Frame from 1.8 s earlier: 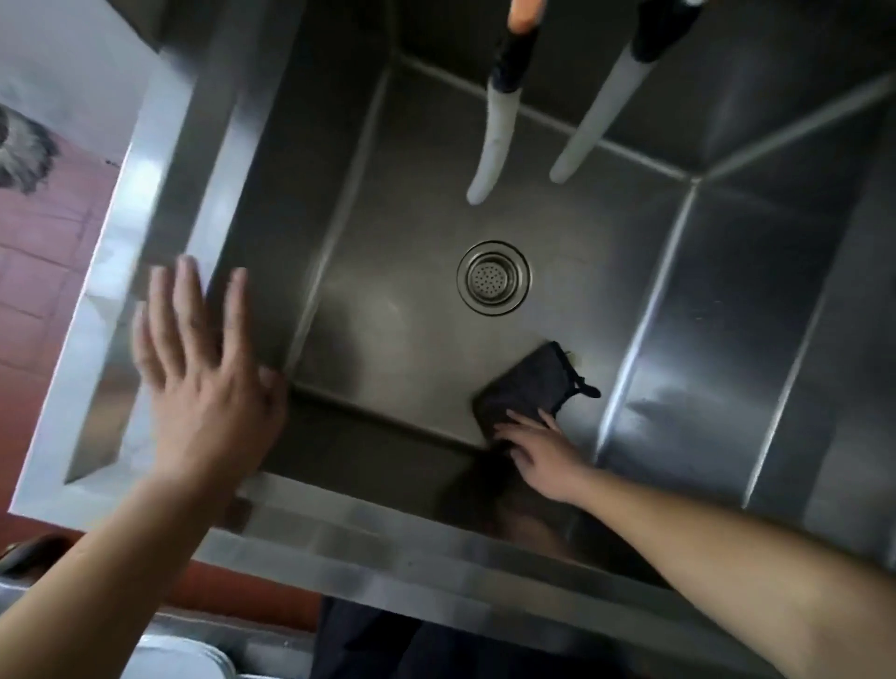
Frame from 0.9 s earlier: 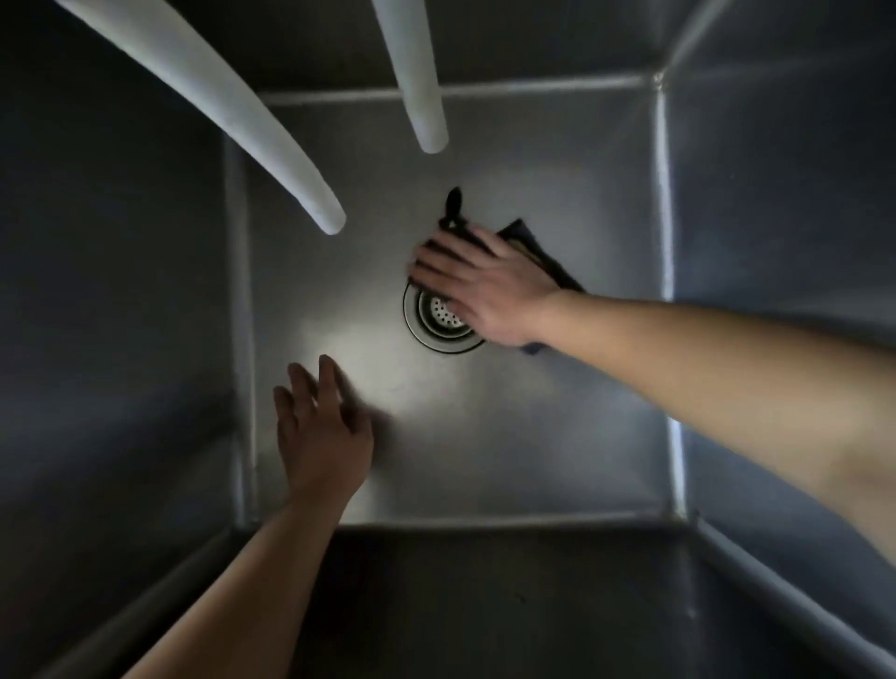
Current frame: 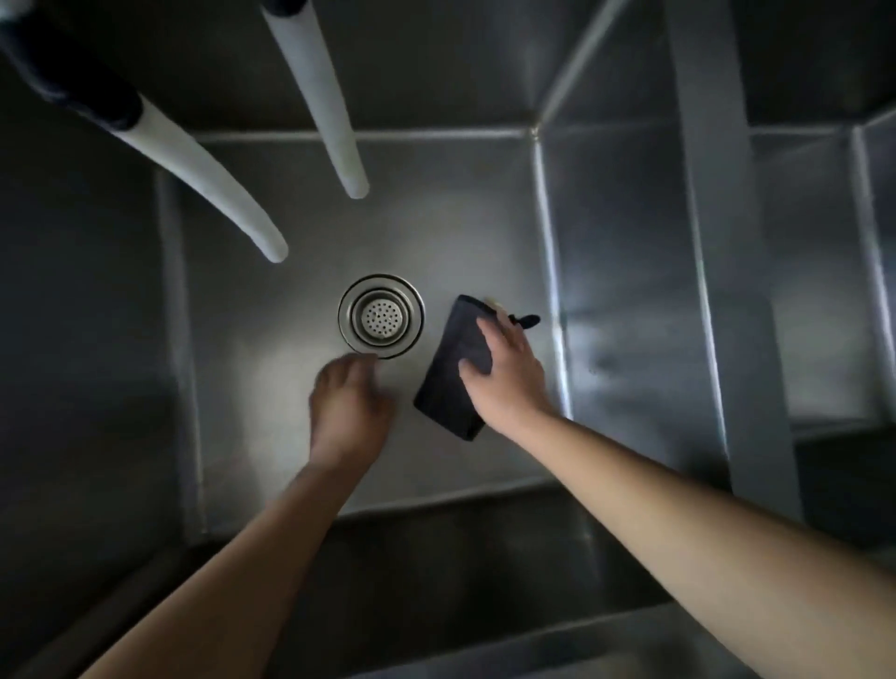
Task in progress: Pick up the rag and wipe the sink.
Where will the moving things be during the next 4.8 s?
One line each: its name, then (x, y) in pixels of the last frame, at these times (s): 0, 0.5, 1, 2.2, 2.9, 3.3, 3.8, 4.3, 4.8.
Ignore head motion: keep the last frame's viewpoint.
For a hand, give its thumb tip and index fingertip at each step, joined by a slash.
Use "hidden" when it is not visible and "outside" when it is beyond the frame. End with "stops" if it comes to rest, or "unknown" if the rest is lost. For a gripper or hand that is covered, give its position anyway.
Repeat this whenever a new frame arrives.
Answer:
dark gray rag: (459, 364) (481, 368) (534, 307) (634, 120) (519, 282) (560, 227) (593, 445) (570, 378) (643, 479)
left hand: (393, 398)/(379, 362) (466, 366)/(452, 349) (526, 298)/(526, 274) (611, 175)/(623, 93) (503, 311)/(518, 252) (547, 249)/(552, 203) (546, 462)/(594, 425) (576, 404)/(565, 363) (621, 470)/(633, 443)
right hand: (466, 355)/(479, 309) (719, 190)/(777, 122) (698, 158)/(741, 139) (700, 166)/(729, 113) (675, 359)/(707, 277) (688, 356)/(714, 277) (680, 353)/(714, 279) (697, 346)/(721, 280) (693, 348)/(717, 278)

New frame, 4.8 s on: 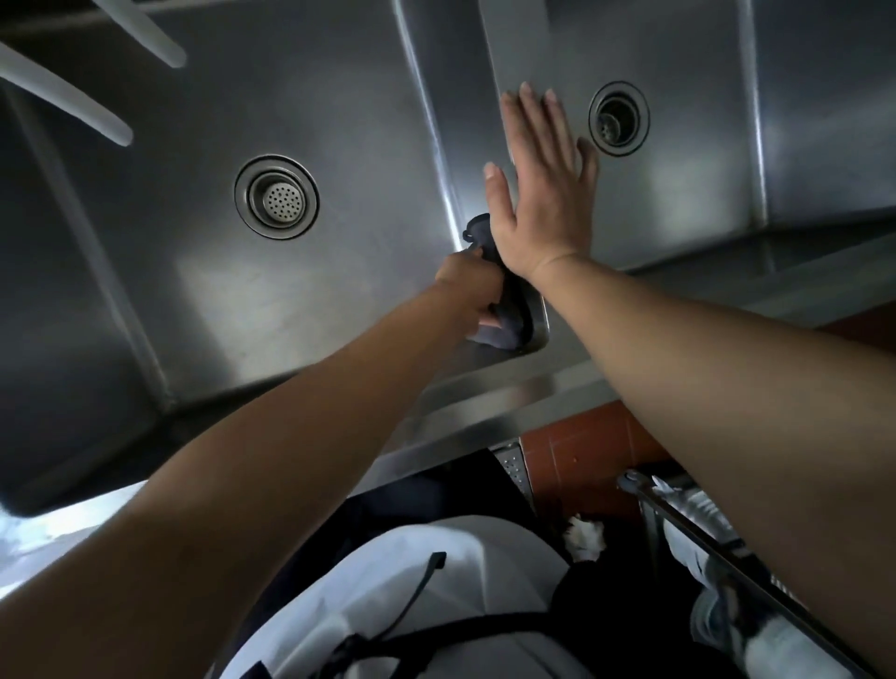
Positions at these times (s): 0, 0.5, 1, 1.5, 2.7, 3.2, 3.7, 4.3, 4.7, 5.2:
dark gray rag: (504, 294) (459, 317) (426, 466) (418, 346) (314, 98) (174, 320) (142, 150) (212, 340) (292, 363) (180, 447)
left hand: (481, 289)/(499, 269) (454, 362)/(448, 286) (419, 521)/(410, 414) (268, 473)/(260, 426) (264, 394)/(257, 379) (243, 388)/(246, 375) (10, 533)/outside (23, 541)/outside (20, 547)/outside (23, 551)/outside
right hand: (497, 165)/(514, 97) (497, 168)/(504, 117) (437, 466)/(389, 412) (418, 335)/(399, 321) (300, 102)/(323, 44) (206, 360)/(161, 346) (131, 183)/(110, 127) (241, 361)/(198, 365) (295, 357)/(274, 364) (177, 450)/(143, 453)

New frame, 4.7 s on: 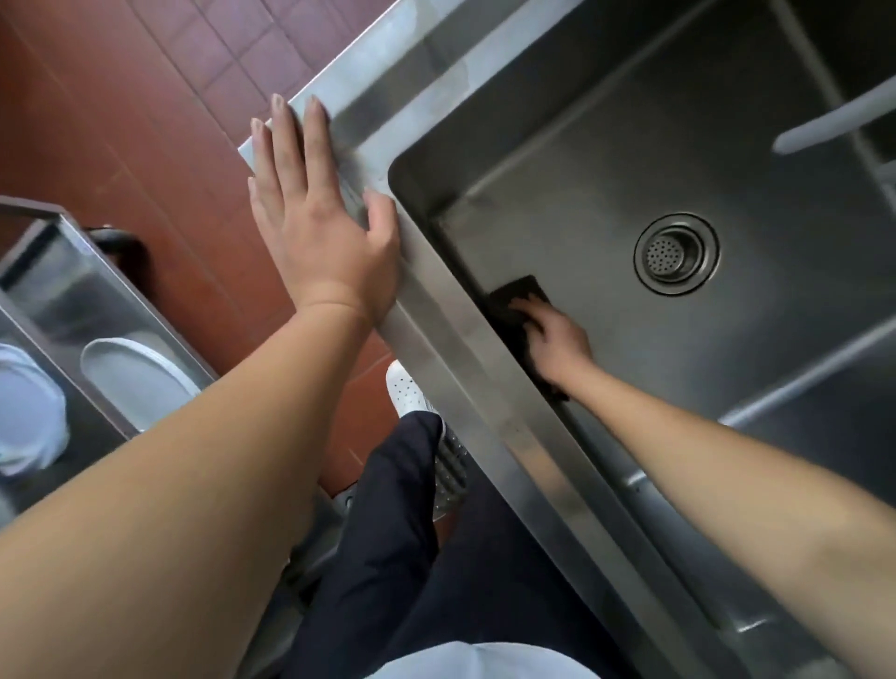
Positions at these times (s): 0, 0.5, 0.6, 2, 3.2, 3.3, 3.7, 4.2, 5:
dark gray rag: (524, 325) (486, 316) (438, 276) (564, 383) (626, 371) (666, 356) (866, 195) (773, 40) (758, 153)
left hand: (365, 192)/(299, 102) (362, 196)/(302, 105) (361, 197)/(303, 104) (442, 318)/(447, 228) (563, 276)/(577, 215) (559, 267)/(572, 206) (527, 228)/(550, 188) (537, 206)/(565, 175) (551, 194)/(576, 163)
right hand: (533, 328)/(515, 307) (497, 302)/(476, 265) (470, 272)/(452, 232) (538, 410)/(509, 366) (575, 391)/(581, 352) (604, 371)/(617, 334) (792, 159)/(857, 141) (711, 33)/outside (700, 161)/(762, 125)

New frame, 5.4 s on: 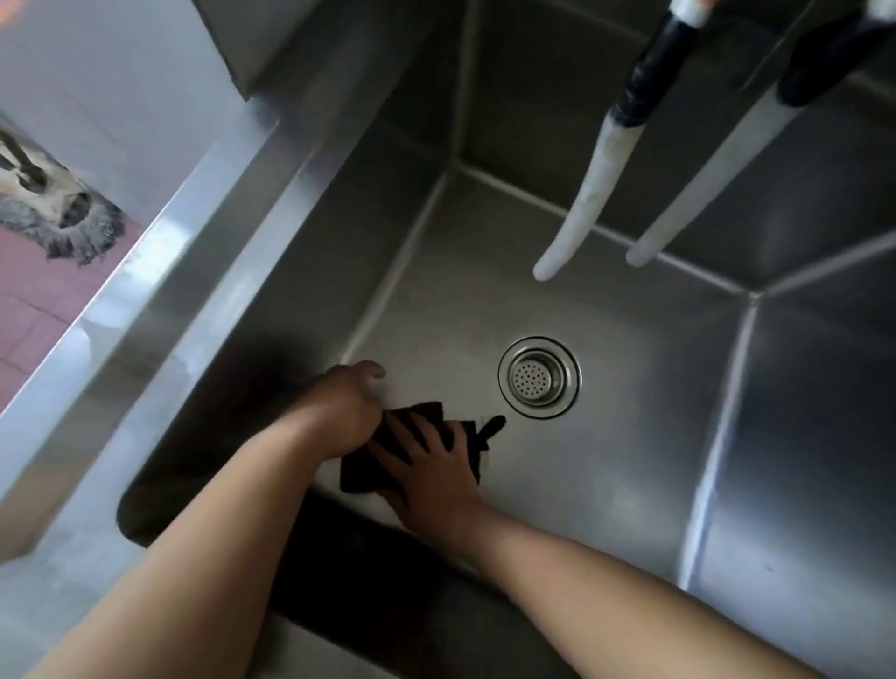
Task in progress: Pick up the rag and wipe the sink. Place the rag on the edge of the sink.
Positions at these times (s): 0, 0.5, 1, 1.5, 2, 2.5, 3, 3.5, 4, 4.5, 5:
dark gray rag: (413, 448) (542, 646) outside (225, 636) outside (11, 565) outside stops
left hand: (367, 399)/(385, 369) (380, 511)/(424, 454) outside outside outside outside unknown
right hand: (380, 496)/(369, 440) (517, 623)/(495, 611) unknown

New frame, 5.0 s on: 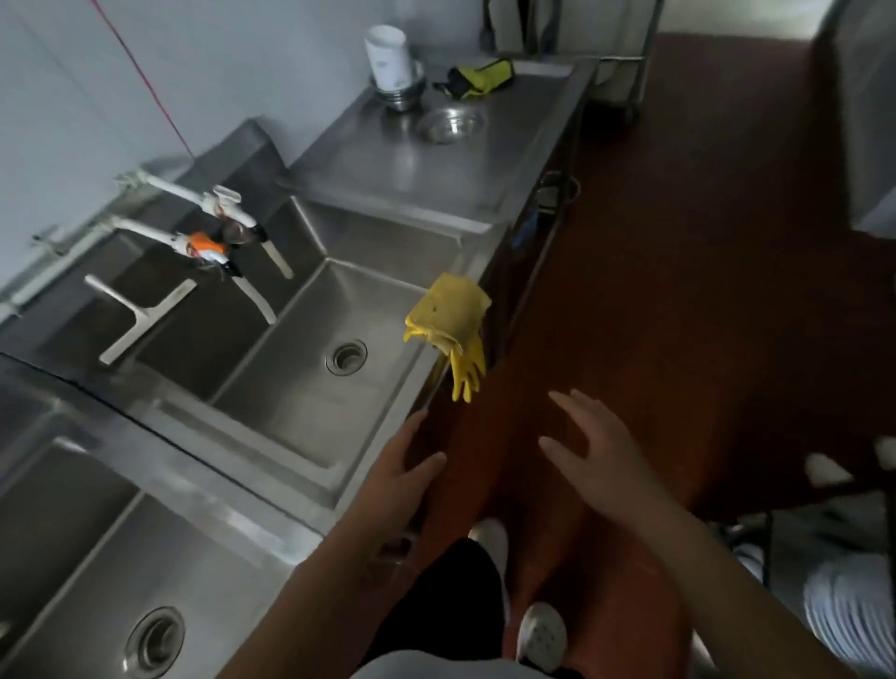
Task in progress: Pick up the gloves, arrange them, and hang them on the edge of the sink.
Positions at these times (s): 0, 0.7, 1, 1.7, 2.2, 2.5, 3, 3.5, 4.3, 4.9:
yellow rubber gloves: (459, 347) (447, 334) (449, 338) (423, 360) (416, 583) outside outside hidden hidden hidden
yellow mesh dishcloth: (449, 308) (444, 306) (447, 316) (427, 343) (391, 565) outside outside hidden hidden hidden
left hand: (443, 456)/(426, 411) (440, 313)/(418, 322) (432, 312)/(409, 332) (420, 348)/(393, 361) (412, 610)/(373, 595) outside unknown
right hand: (541, 435)/(549, 387) (461, 271)/(458, 260) (463, 282)/(465, 286) (427, 308)/(416, 291) (415, 531)/(372, 541) outside outside unknown

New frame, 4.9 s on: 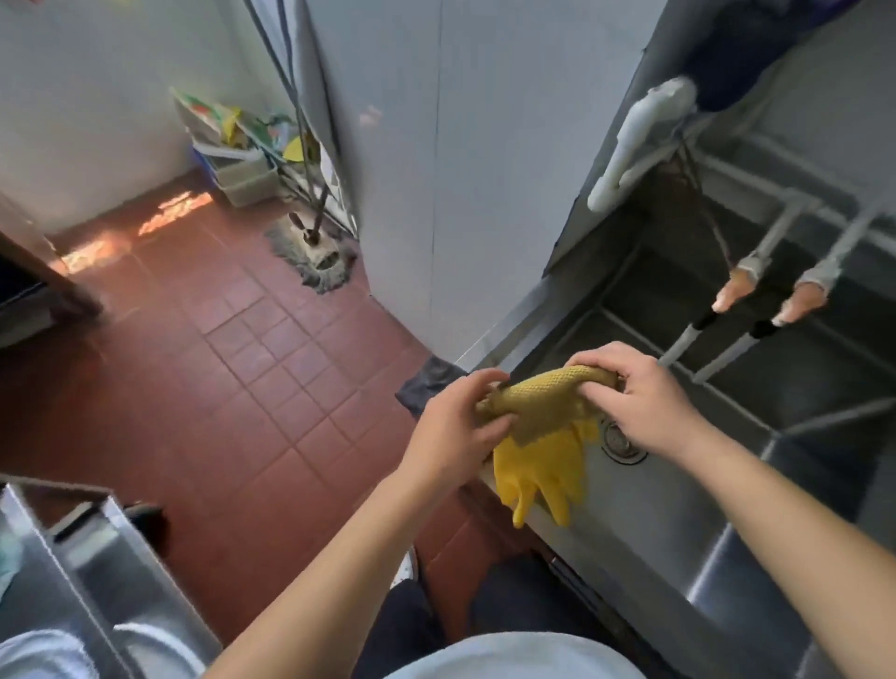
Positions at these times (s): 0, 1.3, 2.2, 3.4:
yellow rubber gloves: (542, 459) (534, 326) (515, 314) (511, 330)
yellow mesh dishcloth: (546, 399) (496, 312) (465, 261) (523, 315)
left hand: (512, 419)/(512, 381) (483, 331)/(483, 333) (475, 262)/(471, 246) (482, 314)/(505, 296)
right hand: (581, 388)/(563, 372) (512, 333)/(525, 306) (513, 328)/(525, 309) (539, 323)/(572, 316)

